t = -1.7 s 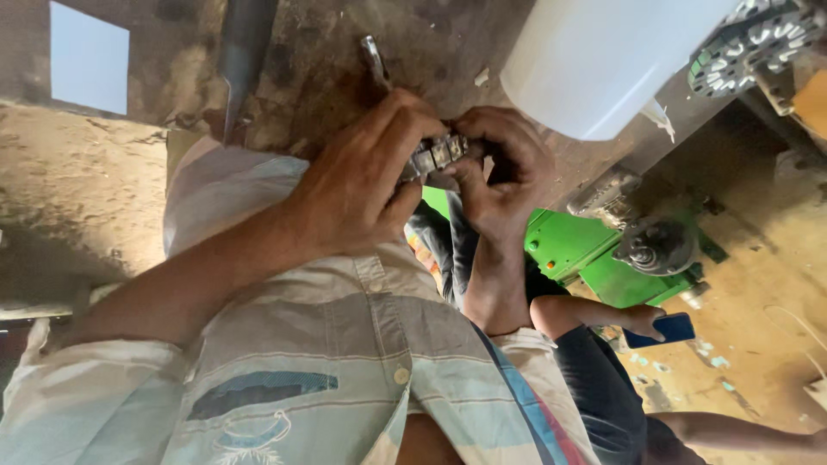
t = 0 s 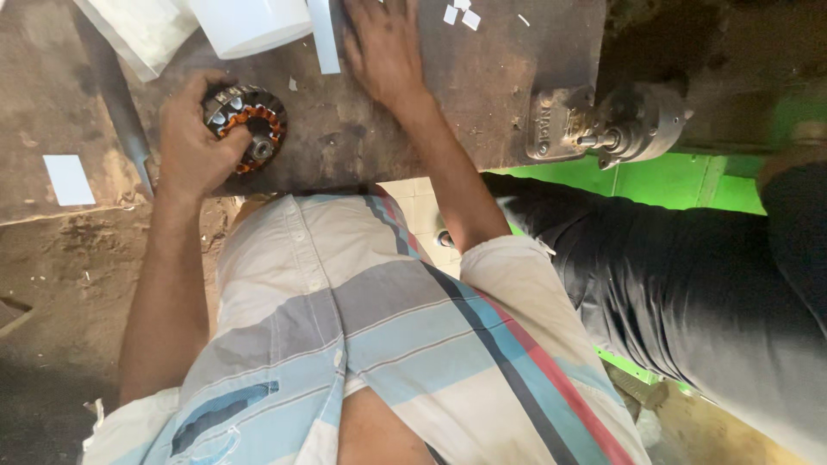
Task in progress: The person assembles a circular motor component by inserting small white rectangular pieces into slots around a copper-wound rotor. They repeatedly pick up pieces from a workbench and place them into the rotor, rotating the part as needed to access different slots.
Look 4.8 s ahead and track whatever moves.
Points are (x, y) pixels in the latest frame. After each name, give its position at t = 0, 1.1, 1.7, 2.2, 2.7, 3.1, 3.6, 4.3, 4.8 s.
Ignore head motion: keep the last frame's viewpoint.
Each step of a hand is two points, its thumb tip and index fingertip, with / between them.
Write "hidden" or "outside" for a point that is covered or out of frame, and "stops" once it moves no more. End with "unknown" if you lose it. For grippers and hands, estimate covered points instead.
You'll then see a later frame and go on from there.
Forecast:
copper-wound motor rotor: (246, 127) (218, 142) (216, 130) (221, 122) (220, 122) (218, 124) (233, 114) (238, 116) (232, 119)
small white rectangular piece: hidden (236, 108) (240, 118) (243, 112) (256, 118) (247, 111) hidden hidden hidden
left hand: (238, 125)/(228, 88) (225, 147)/(216, 115) (228, 148)/(201, 90) (229, 145)/(210, 101) (225, 142)/(206, 95) (225, 145)/(203, 93) (243, 139)/(217, 93) (242, 139)/(230, 110) (236, 141)/(213, 105)
right hand: (349, 59)/(350, 11) (239, 127)/(240, 115) (250, 118)/(252, 120) (252, 106)/(256, 111) (266, 124)/(266, 118) (256, 109)/(257, 113) (245, 112)/(244, 107) (243, 120)/(239, 106) (255, 118)/(248, 107)

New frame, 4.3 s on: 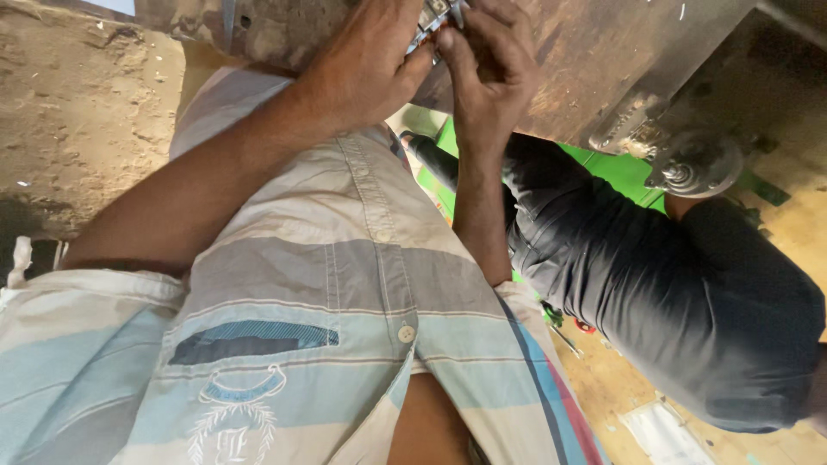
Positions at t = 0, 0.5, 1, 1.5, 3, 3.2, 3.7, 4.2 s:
copper-wound motor rotor: (435, 18) (437, 26) (433, 19) (421, 27) (450, 43) (450, 46) (447, 45) (439, 51)
small white rectangular piece: hidden hidden hidden hidden outside outside (525, 46) (457, 19)
left hand: (424, 50)/(429, 3) (424, 53)/outside (423, 55)/outside (410, 53)/outside (460, 19)/(443, 2) (467, 21)/(451, 1) (459, 47)/outside (444, 58)/(461, 25)
right hand: (450, 34)/(461, 18) (457, 33)/(466, 22) (456, 29)/outside (436, 29)/outside outside outside (515, 69)/(532, 50) (461, 33)/(466, 36)

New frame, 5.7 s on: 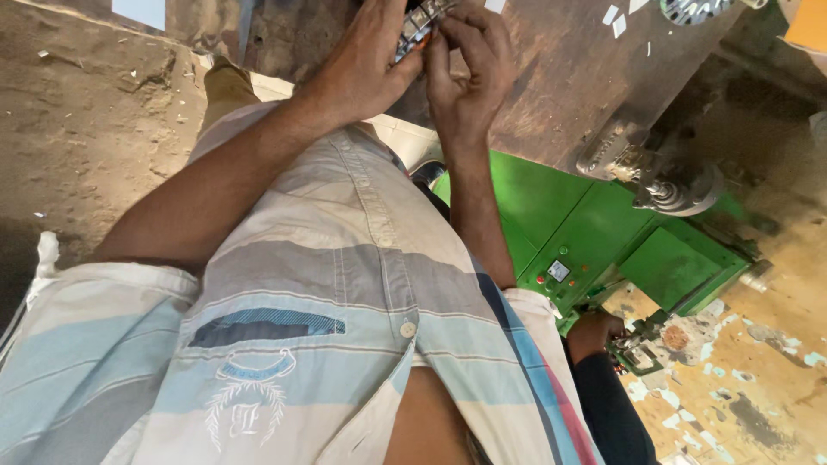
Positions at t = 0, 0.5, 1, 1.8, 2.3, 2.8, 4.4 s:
copper-wound motor rotor: (423, 26) (423, 32) (425, 25) (417, 29) (422, 35) (451, 43) (438, 55)
left hand: (417, 55)/outside (422, 55)/(420, 10) (419, 51)/outside (412, 58)/outside (425, 63)/(431, 5) (466, 44)/outside (447, 68)/(446, 14)
right hand: (438, 35)/(442, 23) (441, 32)/(446, 21) (445, 33)/(454, 20) (434, 29)/outside (439, 41)/(457, 4) (489, 29)/(481, 6) outside

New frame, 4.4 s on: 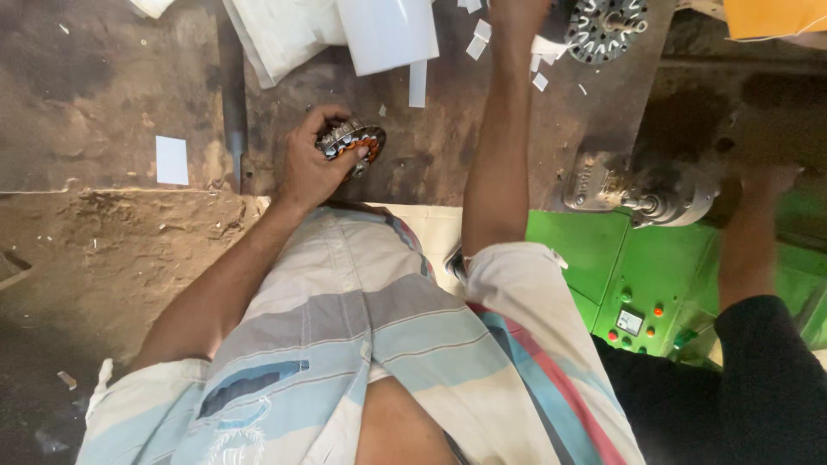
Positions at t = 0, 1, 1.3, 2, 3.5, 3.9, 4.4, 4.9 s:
copper-wound motor rotor: (351, 145) (352, 134) (348, 133) (349, 125) (351, 134) (358, 140) (358, 147) (353, 148)
small white rectangular piece: hidden hidden hidden hidden hidden (425, 98) (421, 174) (370, 131)
left hand: (362, 151)/(348, 117) (355, 147)/(361, 114) (354, 148)/(351, 104) (356, 140)/(346, 102) (360, 136)/(350, 123) (363, 143)/(354, 115) (357, 150)/(343, 110) (358, 150)/(362, 131)
right hand: outside (378, 132)/(381, 137) (377, 128)/(379, 131) (373, 134)/(377, 128) (490, 43)/(499, 35) (410, 142)/(425, 101) (426, 182)/(434, 168) (374, 139)/(375, 138)

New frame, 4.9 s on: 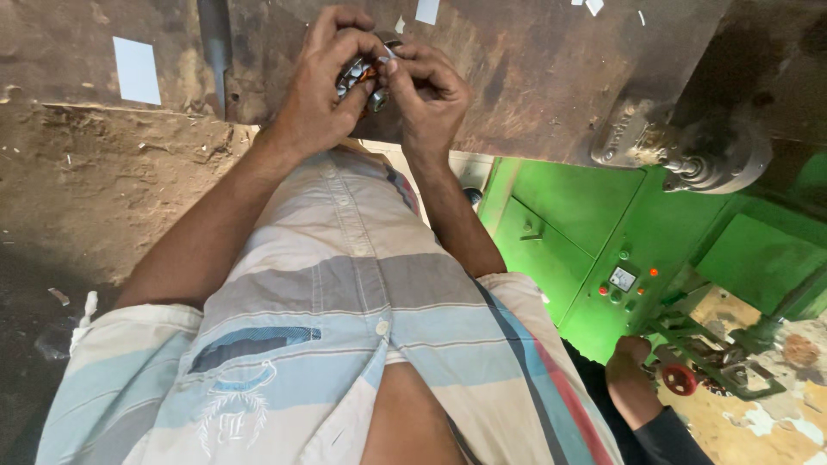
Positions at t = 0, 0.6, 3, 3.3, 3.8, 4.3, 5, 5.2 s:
copper-wound motor rotor: (366, 78) (366, 64) (380, 75) (376, 73) (367, 79) (366, 68) (368, 55) (366, 58)
small white rectangular piece: hidden hidden outside (406, 64) (380, 51) (382, 43) (381, 45) hidden
left hand: (371, 80)/(379, 56) (368, 87)/(355, 22) (382, 80)/(360, 35) (379, 74)/(351, 27) (368, 81)/(372, 34) (370, 77)/(366, 23) (371, 75)/(364, 16) (373, 76)/(364, 15)
right hand: (390, 68)/(392, 66) (394, 57)/(393, 63) outside (407, 84)/(415, 62) (387, 58)/(389, 63) (392, 47)/(390, 51) (382, 59)/(388, 43) (387, 55)/(387, 46)

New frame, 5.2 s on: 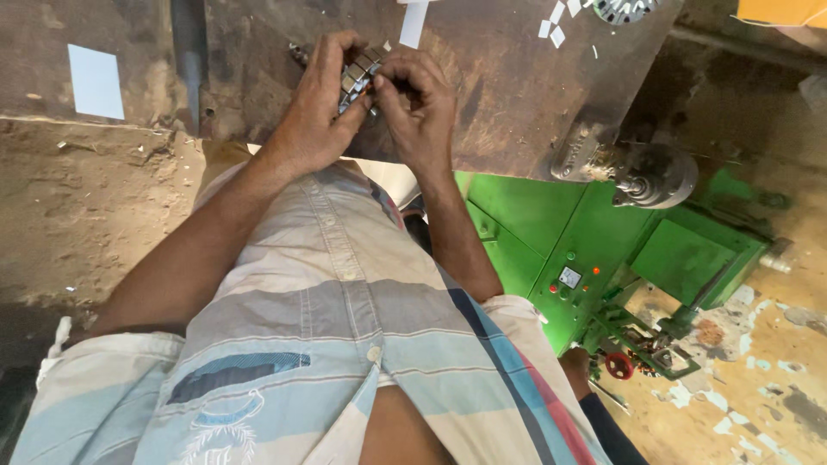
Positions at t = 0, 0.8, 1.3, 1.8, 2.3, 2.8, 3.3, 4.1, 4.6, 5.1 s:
copper-wound motor rotor: (358, 83) (361, 82) (355, 76) (359, 82) (354, 89) (361, 75) (388, 97) (377, 105) (371, 109) (364, 101)
small white rectangular piece: hidden hidden hidden hidden hidden hidden hidden (453, 149) (405, 91) (391, 85)
left hand: (363, 100)/(358, 42) (359, 100)/(352, 49) (356, 109)/(346, 54) (356, 115)/(344, 46) (357, 113)/(345, 53) (381, 87)/(357, 40) (398, 73)/(383, 54) (379, 97)/(371, 47) (370, 108)/(382, 89) (371, 103)/(370, 53)
right hand: (379, 80)/(379, 72) (378, 81)/(383, 76) (384, 82)/(397, 52) (384, 79)/(385, 78) (368, 91)/(386, 83) (426, 51)/(431, 42) outside (441, 153)/(450, 141) (391, 98)/(397, 99) (388, 85)/(392, 94)

